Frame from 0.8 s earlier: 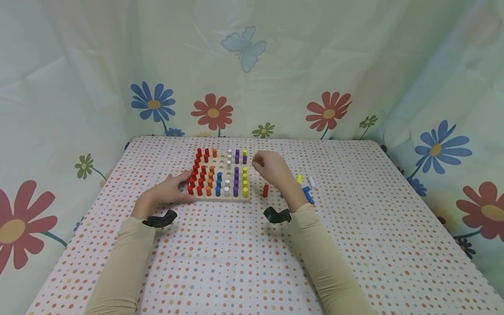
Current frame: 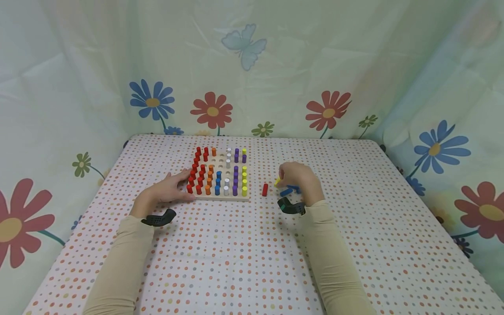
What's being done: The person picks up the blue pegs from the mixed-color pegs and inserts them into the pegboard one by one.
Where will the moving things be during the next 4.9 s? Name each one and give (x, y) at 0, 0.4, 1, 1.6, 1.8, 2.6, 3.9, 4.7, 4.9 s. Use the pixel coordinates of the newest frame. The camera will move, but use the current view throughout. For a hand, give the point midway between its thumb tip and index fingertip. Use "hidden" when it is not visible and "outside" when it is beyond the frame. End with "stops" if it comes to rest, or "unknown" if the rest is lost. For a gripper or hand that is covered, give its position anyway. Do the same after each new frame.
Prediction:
blue peg: (286, 192) (286, 192) (282, 195) (281, 198) (282, 198) (285, 198) (245, 170) (221, 169) (221, 168)
right hand: (292, 183) (295, 189) (292, 191) (290, 192) (291, 192) (291, 194) (258, 167) (233, 165) (233, 166)

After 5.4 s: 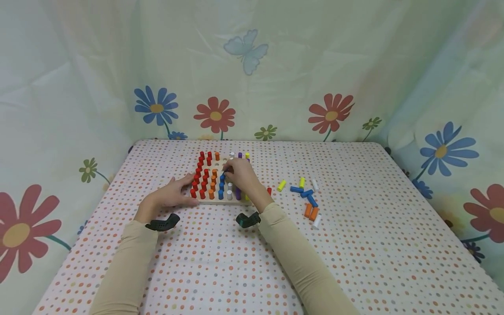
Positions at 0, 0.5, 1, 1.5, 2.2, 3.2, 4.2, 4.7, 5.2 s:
right hand: (235, 172) (234, 173) (233, 173) (234, 172) (235, 174) (283, 164) (318, 179) (321, 189) (314, 194)

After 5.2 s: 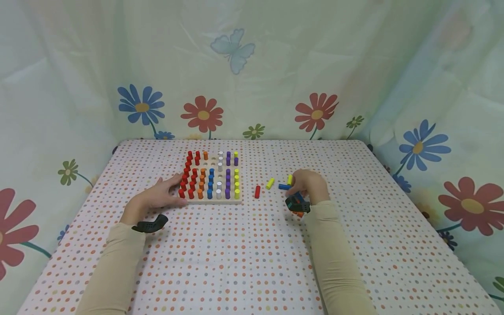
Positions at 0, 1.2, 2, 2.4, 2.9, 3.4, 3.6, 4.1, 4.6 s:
blue peg: hidden hidden (284, 172) (277, 169) (272, 160) (262, 156) (257, 155) (248, 157) (228, 158)
right hand: (302, 191) (298, 178) (292, 167) (288, 163) (284, 160) (274, 157) (271, 157) (260, 158) (241, 157)

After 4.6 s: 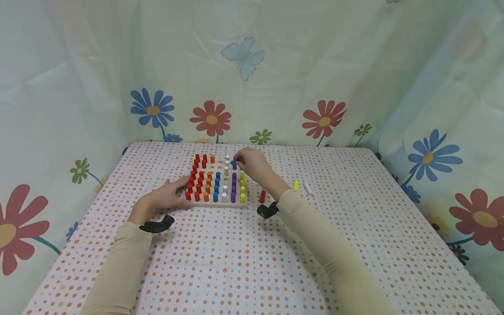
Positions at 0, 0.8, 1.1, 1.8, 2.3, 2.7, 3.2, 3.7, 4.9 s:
blue peg: (235, 162) (220, 167) stops
right hand: (247, 161) (230, 164) (229, 167) (229, 168) (229, 169) (228, 168) (232, 164) (272, 164) (301, 190)

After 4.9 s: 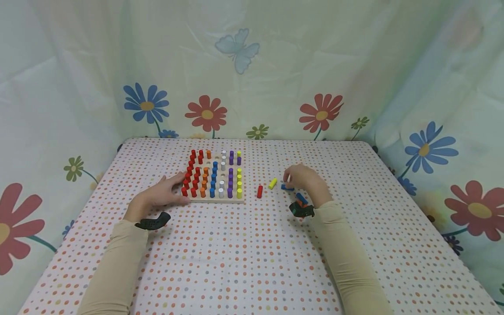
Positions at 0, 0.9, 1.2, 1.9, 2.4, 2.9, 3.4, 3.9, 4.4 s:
blue peg: (287, 186) (284, 188) (283, 188) (282, 188) (283, 187) (282, 183) (281, 183) (280, 183) (277, 183)
right hand: (297, 185) (297, 188) (295, 190) (295, 190) (295, 188) (290, 185) (290, 184) (289, 186) (285, 186)

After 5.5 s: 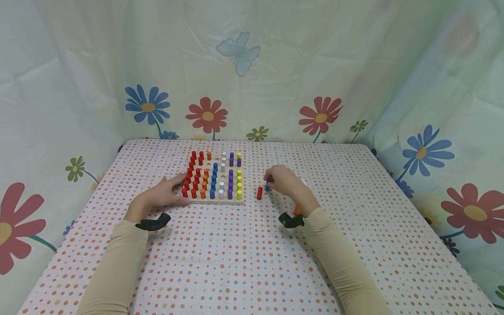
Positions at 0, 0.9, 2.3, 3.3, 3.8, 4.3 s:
blue peg: (269, 186) (263, 181) (235, 159) (215, 159) stops
right hand: (277, 183) (274, 178) (246, 158) (225, 157) stops

